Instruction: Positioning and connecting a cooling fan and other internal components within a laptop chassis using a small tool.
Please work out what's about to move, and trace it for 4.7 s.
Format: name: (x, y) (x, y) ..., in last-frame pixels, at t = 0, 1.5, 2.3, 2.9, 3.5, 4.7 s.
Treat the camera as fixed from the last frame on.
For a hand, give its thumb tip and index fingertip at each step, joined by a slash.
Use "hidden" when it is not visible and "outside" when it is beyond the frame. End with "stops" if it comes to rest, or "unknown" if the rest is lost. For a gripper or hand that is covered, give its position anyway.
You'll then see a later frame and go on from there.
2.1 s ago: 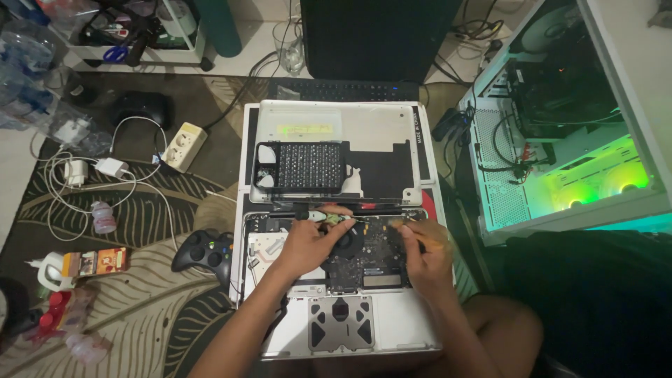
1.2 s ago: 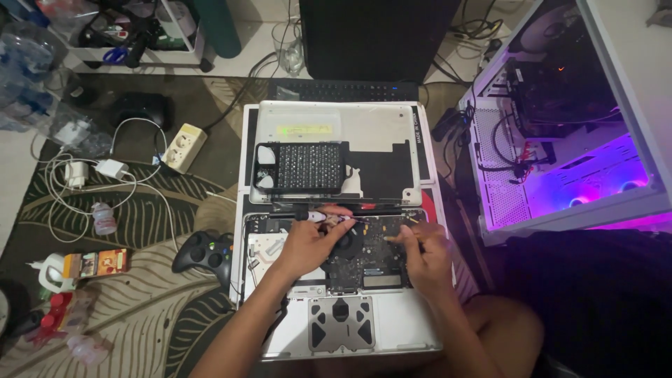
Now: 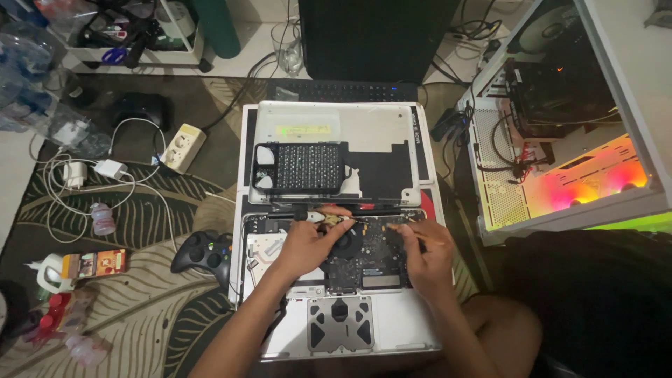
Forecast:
right hand: (404, 226)/(399, 234) (401, 227)/(404, 229) (403, 226)/(406, 227) (408, 227)/(409, 221) (403, 226)/(399, 220) (404, 229)/(404, 232)

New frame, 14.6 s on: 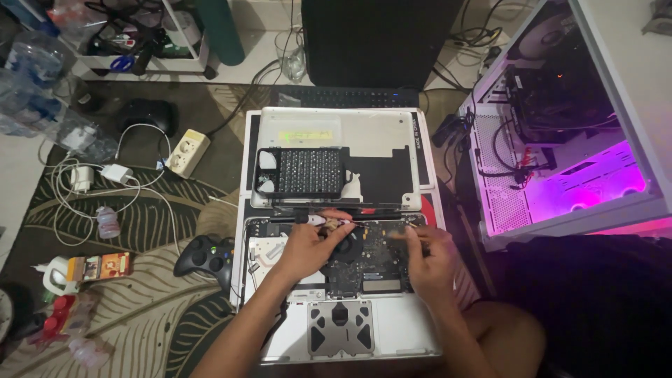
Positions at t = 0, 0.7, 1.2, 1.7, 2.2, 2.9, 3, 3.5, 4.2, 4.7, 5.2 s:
small orange-handled brush: (417, 237) (434, 232) (440, 236) (449, 233) (420, 239) (392, 250) (389, 247) (383, 258) (393, 259) (401, 250) (390, 248)
right hand: (405, 227)/(403, 238) (432, 222)/(419, 233) (435, 224)/(423, 244) (446, 224)/(434, 236) (408, 228)/(402, 235) (376, 246)/(378, 256) (375, 248)/(375, 251) (369, 260)/(371, 266) (380, 253)/(382, 266) (392, 242)/(392, 259) (375, 250)/(377, 249)

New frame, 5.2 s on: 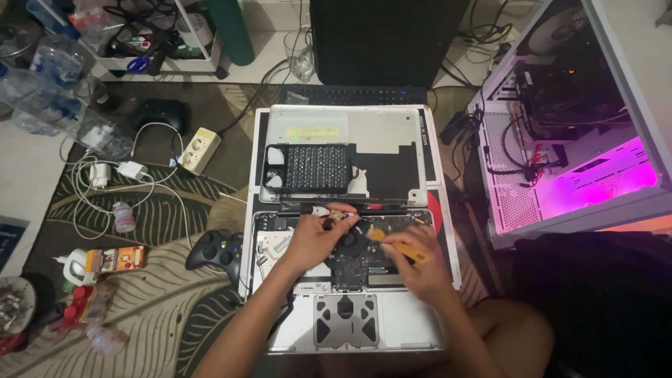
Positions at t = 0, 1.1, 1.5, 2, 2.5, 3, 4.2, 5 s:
small orange-handled brush: (397, 245) (421, 239) (421, 242) (437, 254) (453, 271) (462, 297) (465, 296) (438, 282)
right hand: (382, 247)/(385, 246) (414, 229)/(412, 240) (413, 231)/(409, 246) (429, 249)/(427, 252) (441, 267)/(430, 260) (455, 290)/(442, 295) (466, 291)/(448, 297) (425, 279)/(412, 278)

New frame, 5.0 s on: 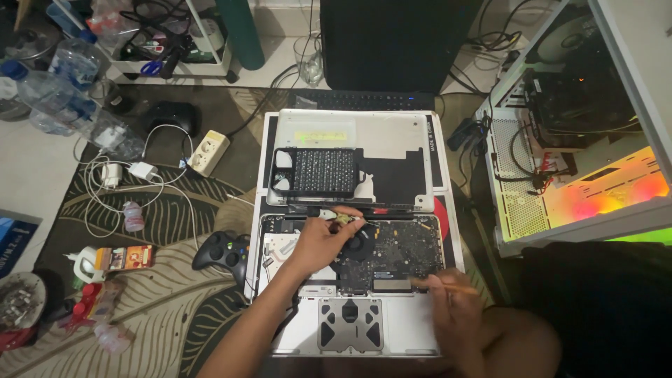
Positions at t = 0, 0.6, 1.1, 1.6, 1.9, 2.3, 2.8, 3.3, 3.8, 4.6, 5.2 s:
small orange-handled brush: (443, 286) (427, 281) (405, 276) (382, 276) (366, 280) (360, 275) (374, 263) (383, 247) (397, 242) (415, 247) (416, 242)
left hand: (357, 226)/(361, 221) (358, 225)/(362, 219) (358, 226)/(363, 220) (358, 226)/(360, 224) (358, 227)/(361, 221) (358, 227)/(356, 236) (358, 226)/(359, 233) (356, 231)/(359, 224) stops
right hand: (431, 282)/(417, 281) (413, 281)/(410, 286) (392, 276)/(393, 284) (372, 282)/(357, 269) (356, 283)/(350, 278) (349, 282)/(347, 279) (366, 268)/(356, 262) (369, 248)/(365, 251) (388, 241)/(383, 252) (405, 241)/(402, 252) (410, 238)/(402, 247)

